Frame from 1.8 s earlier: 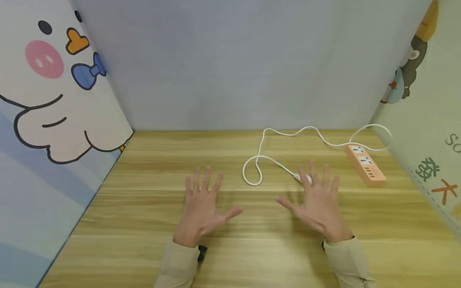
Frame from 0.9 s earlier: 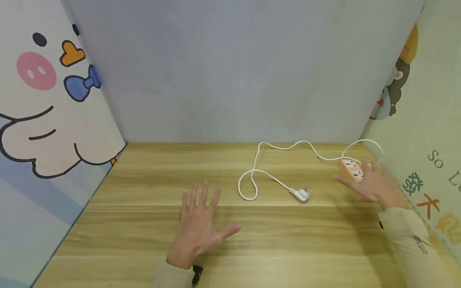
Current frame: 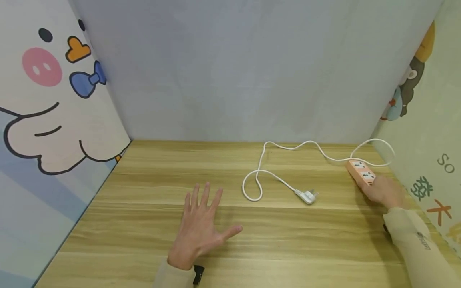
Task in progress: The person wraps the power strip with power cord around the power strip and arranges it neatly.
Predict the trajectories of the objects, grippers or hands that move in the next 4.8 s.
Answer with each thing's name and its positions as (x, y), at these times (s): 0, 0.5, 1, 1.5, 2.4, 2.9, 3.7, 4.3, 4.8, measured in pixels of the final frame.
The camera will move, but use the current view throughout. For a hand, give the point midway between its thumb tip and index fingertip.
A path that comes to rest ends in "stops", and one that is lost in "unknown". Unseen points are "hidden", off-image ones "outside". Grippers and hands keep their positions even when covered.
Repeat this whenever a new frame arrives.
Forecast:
peach power strip with white cord: (367, 178) (361, 160) (332, 153) (314, 156) (309, 156) (316, 148) (314, 164) (297, 193) (281, 209)
left hand: (228, 203) (229, 203) (230, 198) (238, 164) (244, 161) (237, 174) (231, 174) (211, 155) (203, 148)
right hand: (357, 182) (352, 167) (325, 161) (308, 165) (302, 168) (306, 161) (310, 170) (295, 199) (278, 213)

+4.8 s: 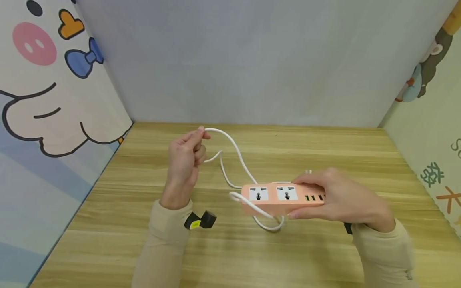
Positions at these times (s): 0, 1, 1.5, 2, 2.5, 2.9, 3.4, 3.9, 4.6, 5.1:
peach power strip with white cord: (287, 198) (285, 176) (293, 167) (303, 156) (309, 151) (308, 148) (314, 141) (314, 145) (299, 167) (297, 180)
left hand: (205, 133) (230, 149) (246, 164) (253, 180) (259, 199) (257, 212) (257, 209) (253, 205) (249, 189) (241, 176)
right hand: (283, 199) (284, 184) (288, 173) (297, 165) (303, 160) (302, 155) (308, 150) (308, 154) (293, 171) (293, 184)

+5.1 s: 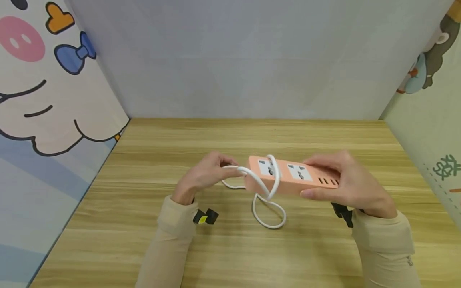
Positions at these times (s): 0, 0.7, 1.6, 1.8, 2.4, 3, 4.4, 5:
peach power strip with white cord: (296, 178) (285, 198) (274, 189) (274, 184) (278, 172) (279, 161) (309, 135) (312, 132)
left hand: (239, 173) (236, 167) (239, 167) (245, 170) (255, 176) (253, 179) (248, 176) (244, 168)
right hand: (291, 182) (281, 201) (274, 197) (275, 192) (278, 181) (279, 169) (305, 146) (306, 141)

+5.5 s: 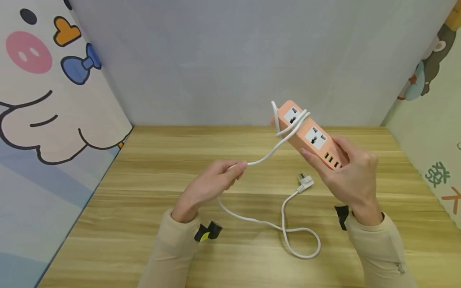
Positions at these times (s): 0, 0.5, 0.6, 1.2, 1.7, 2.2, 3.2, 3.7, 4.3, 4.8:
peach power strip with white cord: (312, 140) (301, 152) (298, 154) (291, 174) (285, 191) (281, 201) (268, 211) (269, 200) (272, 189) (275, 177)
left hand: (238, 171) (234, 168) (233, 168) (231, 171) (229, 175) (230, 177) (237, 177) (238, 174) (243, 174) (245, 176)
right hand: (305, 148) (296, 159) (293, 162) (285, 179) (280, 195) (275, 204) (265, 213) (269, 206) (273, 196) (277, 184)

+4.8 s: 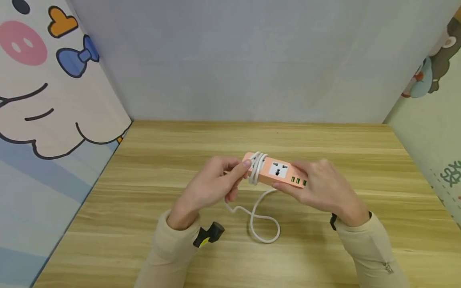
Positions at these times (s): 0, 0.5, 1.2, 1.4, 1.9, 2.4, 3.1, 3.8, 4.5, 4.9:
peach power strip with white cord: (277, 173) (283, 159) (287, 151) (287, 149) (293, 145) (299, 144) (296, 149) (291, 161) (289, 168) (289, 177)
left hand: (246, 172) (248, 172) (253, 174) (255, 176) (261, 180) (262, 182) (252, 178) (249, 176) (239, 176) (236, 178)
right hand: (278, 181) (281, 166) (285, 161) (286, 158) (288, 154) (292, 153) (292, 157) (286, 167) (285, 173) (286, 180)

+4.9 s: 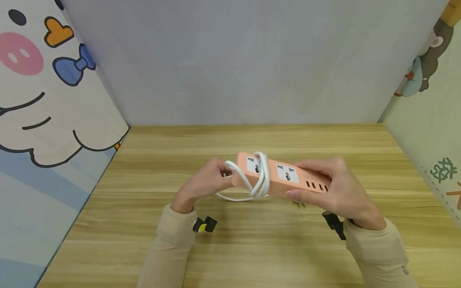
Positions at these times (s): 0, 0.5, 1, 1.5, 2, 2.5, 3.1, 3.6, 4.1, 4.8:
peach power strip with white cord: (285, 178) (283, 188) (282, 200) (276, 207) (271, 209) (268, 205) (266, 199) (266, 196) (268, 192) (270, 179)
left hand: (233, 180) (240, 180) (234, 185) (238, 186) (238, 183) (234, 175) (238, 179) (236, 178) (243, 181) (242, 183)
right hand: (281, 182) (280, 190) (277, 201) (273, 211) (270, 213) (269, 210) (268, 205) (269, 203) (270, 198) (272, 187)

